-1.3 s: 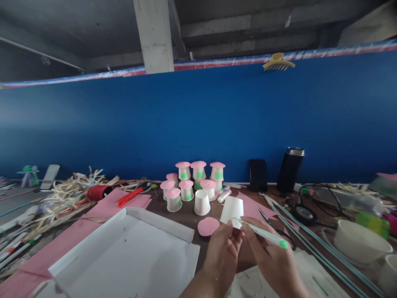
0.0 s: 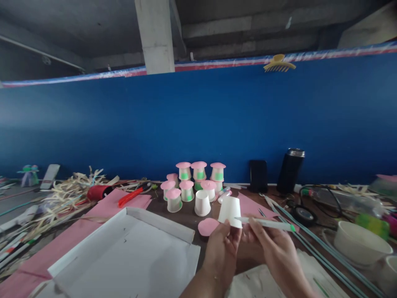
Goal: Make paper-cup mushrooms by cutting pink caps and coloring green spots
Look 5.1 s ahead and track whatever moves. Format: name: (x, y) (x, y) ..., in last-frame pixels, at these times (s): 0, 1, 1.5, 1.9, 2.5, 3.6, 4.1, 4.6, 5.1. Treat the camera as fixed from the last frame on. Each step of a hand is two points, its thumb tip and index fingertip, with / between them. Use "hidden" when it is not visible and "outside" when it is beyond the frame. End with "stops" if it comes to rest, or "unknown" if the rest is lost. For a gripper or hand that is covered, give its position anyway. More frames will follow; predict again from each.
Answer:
white paper cup: hidden (232, 212) (235, 218) (235, 221) (232, 212) (233, 214) (233, 214) (232, 214) (235, 216)
white marker with green end: (267, 223) (258, 220) (260, 218) (272, 214) (278, 217) (258, 227) (263, 229) (260, 228) (264, 229)
right hand: (249, 222)/(249, 233) (255, 215)/(255, 222) (256, 213)/(256, 223) (267, 210)/(268, 218) (266, 211)/(267, 216) (246, 227)/(240, 226) (248, 225)/(243, 222) (247, 226)/(243, 232) (248, 226)/(243, 221)

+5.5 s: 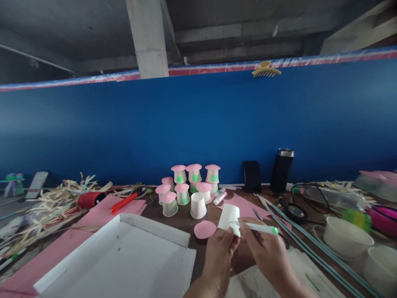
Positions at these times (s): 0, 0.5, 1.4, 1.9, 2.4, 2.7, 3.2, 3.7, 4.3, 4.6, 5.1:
white marker with green end: (256, 227) (257, 227) (256, 227) (255, 226) (256, 227) (256, 227) (255, 226) (256, 229) (255, 226) (257, 228) (270, 231)
left hand: (233, 225)/(239, 230) (233, 225)/(239, 231) (229, 225)/(234, 228) (225, 225)/(227, 226) (226, 225)/(227, 226) (226, 225)/(227, 225) (226, 226)/(228, 226) (227, 225)/(229, 224) (227, 225)/(229, 226) (226, 225)/(229, 223) (223, 225)/(224, 225)
right hand: (241, 226)/(238, 226) (243, 225)/(238, 224) (243, 225)/(239, 224) (242, 226)/(238, 227) (243, 226)/(238, 224) (244, 226)/(238, 220) (242, 225)/(237, 223) (243, 225)/(238, 220) (241, 226)/(237, 223) (243, 225)/(238, 218) (251, 227)/(246, 221)

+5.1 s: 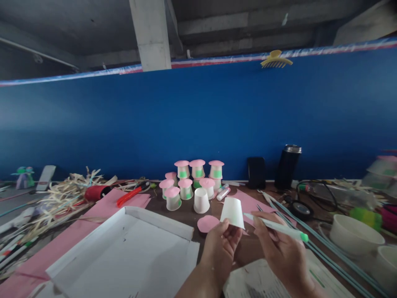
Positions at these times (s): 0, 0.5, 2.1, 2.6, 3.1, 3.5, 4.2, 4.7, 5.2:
white marker with green end: (276, 227) (266, 223) (268, 223) (265, 223) (261, 222) stops
right hand: (256, 222)/(251, 216) (251, 221)/(246, 219) (253, 220)/(248, 216) (250, 221)/(245, 219) (247, 221)/(243, 222) (246, 222)/(242, 222) (246, 221)/(242, 223) (248, 220)/(243, 218) (247, 220)/(242, 217)

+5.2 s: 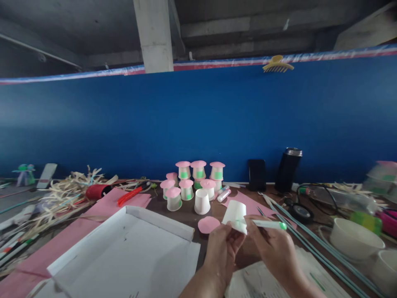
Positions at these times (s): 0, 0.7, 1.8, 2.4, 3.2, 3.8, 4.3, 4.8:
left hand: (230, 221)/(233, 221) (230, 221)/(233, 221) (231, 220)/(232, 223) (229, 221)/(232, 222) (228, 221)/(231, 221) (228, 221)/(231, 222) (223, 219)/(226, 217) (225, 220)/(229, 218)

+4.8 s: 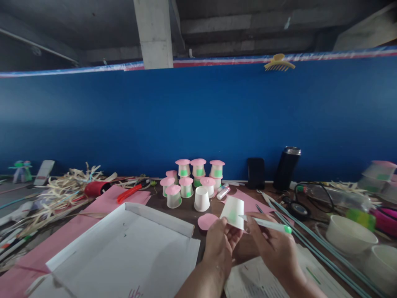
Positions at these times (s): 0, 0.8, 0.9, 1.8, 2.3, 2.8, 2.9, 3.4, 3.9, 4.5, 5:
white marker with green end: (266, 223) (257, 222) (258, 222) (260, 222) (260, 222) (257, 223) (258, 222) (261, 222) (259, 221) stops
right hand: (250, 221)/(246, 220) (246, 220)/(240, 214) (246, 220)/(241, 214) (246, 220)/(242, 218) (245, 221)/(242, 221) (244, 222)/(242, 227) (245, 221)/(242, 224) (246, 222)/(244, 225) (246, 221)/(242, 222) (245, 222)/(242, 225) (245, 221)/(244, 230)

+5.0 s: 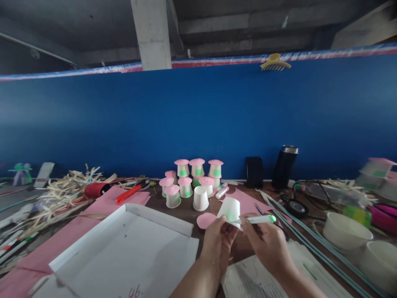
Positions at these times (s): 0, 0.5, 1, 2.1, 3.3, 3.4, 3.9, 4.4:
white paper cup: (230, 211) (230, 212) (230, 212) (230, 211) (221, 199) (221, 199) (227, 201) (227, 203)
white marker with green end: (254, 220) (257, 218) (256, 218) (268, 222) (270, 228) (269, 227) (261, 227) (255, 226)
left hand: (225, 216)/(227, 214) (225, 216)/(228, 214) (226, 216)/(228, 215) (224, 215)/(224, 214) (217, 208)/(217, 206) (217, 208)/(218, 206) (222, 211)/(226, 211) (223, 213)/(226, 212)
right hand: (243, 219)/(242, 229) (245, 217)/(240, 216) (244, 217)/(240, 221) (251, 219)/(247, 217) (251, 222)/(246, 215) (251, 223)/(246, 216) (246, 223)/(241, 217) (243, 224)/(238, 217)

